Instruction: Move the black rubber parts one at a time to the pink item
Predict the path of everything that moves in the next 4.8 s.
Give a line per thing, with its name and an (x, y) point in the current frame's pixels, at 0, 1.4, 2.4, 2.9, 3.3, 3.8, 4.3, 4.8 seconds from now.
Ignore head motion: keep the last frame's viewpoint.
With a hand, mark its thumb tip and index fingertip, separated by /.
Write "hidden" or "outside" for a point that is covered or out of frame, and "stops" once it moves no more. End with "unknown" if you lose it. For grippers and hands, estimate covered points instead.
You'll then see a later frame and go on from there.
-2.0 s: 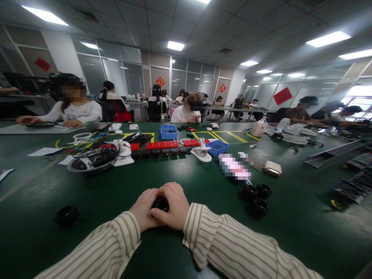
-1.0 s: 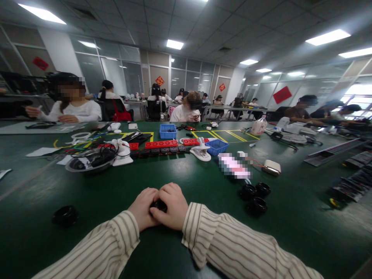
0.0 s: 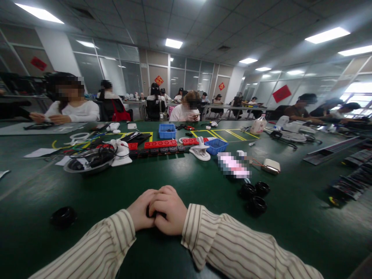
right hand: (156, 217)/(152, 218) (153, 210)/(154, 203) (157, 215)/(149, 215) (149, 211)/(155, 204) (155, 216)/(151, 212) (152, 213)/(152, 209) (148, 209)/(157, 201) (150, 213)/(149, 210)

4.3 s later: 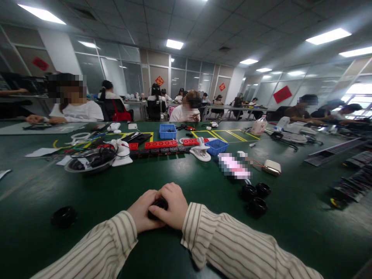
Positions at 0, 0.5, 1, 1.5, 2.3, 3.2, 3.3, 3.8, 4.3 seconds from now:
right hand: (149, 210)/(157, 202) (150, 213)/(150, 211) (155, 215)/(151, 216) (146, 214)/(154, 204) (149, 212)/(153, 205) (153, 213)/(152, 208) (157, 215)/(151, 214) (149, 211)/(155, 202) (149, 216)/(151, 203)

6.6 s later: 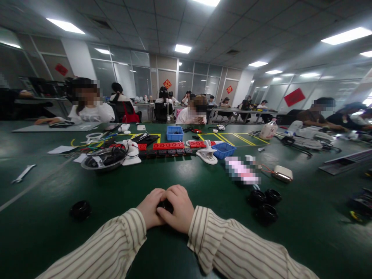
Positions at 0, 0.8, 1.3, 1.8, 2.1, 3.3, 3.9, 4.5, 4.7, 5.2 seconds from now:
right hand: (159, 211)/(162, 203) (159, 210)/(162, 206) (160, 211)/(161, 202) (166, 216)/(159, 211) (162, 209)/(163, 205) (156, 212)/(162, 202) (162, 213)/(158, 205) (165, 217)/(157, 218) (159, 212)/(161, 202) (166, 216)/(159, 214)

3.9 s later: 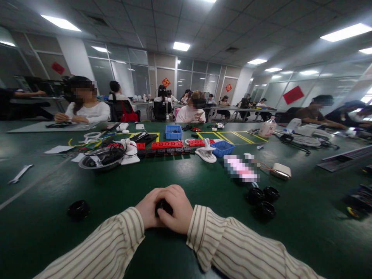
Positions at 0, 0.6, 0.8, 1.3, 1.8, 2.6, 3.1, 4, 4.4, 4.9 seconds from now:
left hand: (166, 220)/(171, 195) (164, 218)/(172, 200) (167, 218)/(171, 196) (164, 218)/(169, 204) (165, 217)/(168, 203) (164, 216)/(169, 200) (167, 221)/(170, 196) (165, 216)/(170, 197) (165, 218)/(170, 202) (165, 216)/(168, 202)
right hand: (160, 212)/(157, 204) (164, 216)/(155, 217) (157, 211)/(159, 200) (165, 215)/(157, 212) (159, 208)/(160, 205) (161, 208)/(160, 204) (157, 209)/(160, 198) (156, 210)/(161, 200) (165, 215)/(156, 210) (159, 210)/(159, 206)

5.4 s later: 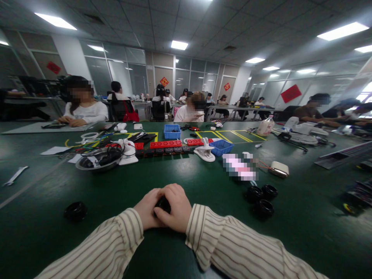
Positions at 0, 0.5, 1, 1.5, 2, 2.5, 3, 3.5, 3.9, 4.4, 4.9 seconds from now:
left hand: (165, 219)/(170, 196) (164, 218)/(169, 205) (164, 216)/(168, 202) (164, 218)/(170, 197) (163, 214)/(166, 202) (164, 212)/(166, 199) (164, 216)/(169, 196) (163, 215)/(166, 203) (165, 217)/(169, 195) (163, 217)/(169, 201) (167, 217)/(167, 199)
right hand: (157, 210)/(158, 199) (164, 216)/(156, 214) (158, 210)/(158, 205) (155, 214)/(157, 203) (162, 210)/(157, 206) (157, 206)/(161, 197) (161, 211)/(156, 206) (162, 210)/(158, 210) (155, 210)/(159, 198) (162, 215)/(157, 217) (154, 208)/(162, 200)

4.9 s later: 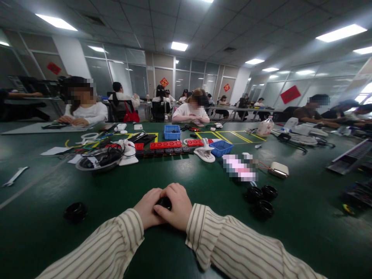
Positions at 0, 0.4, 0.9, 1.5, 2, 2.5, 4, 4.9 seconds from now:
right hand: (155, 208)/(162, 200) (163, 214)/(158, 216) (156, 209)/(160, 202) (154, 211)/(159, 200) (164, 216)/(157, 216) (157, 208)/(160, 203) stops

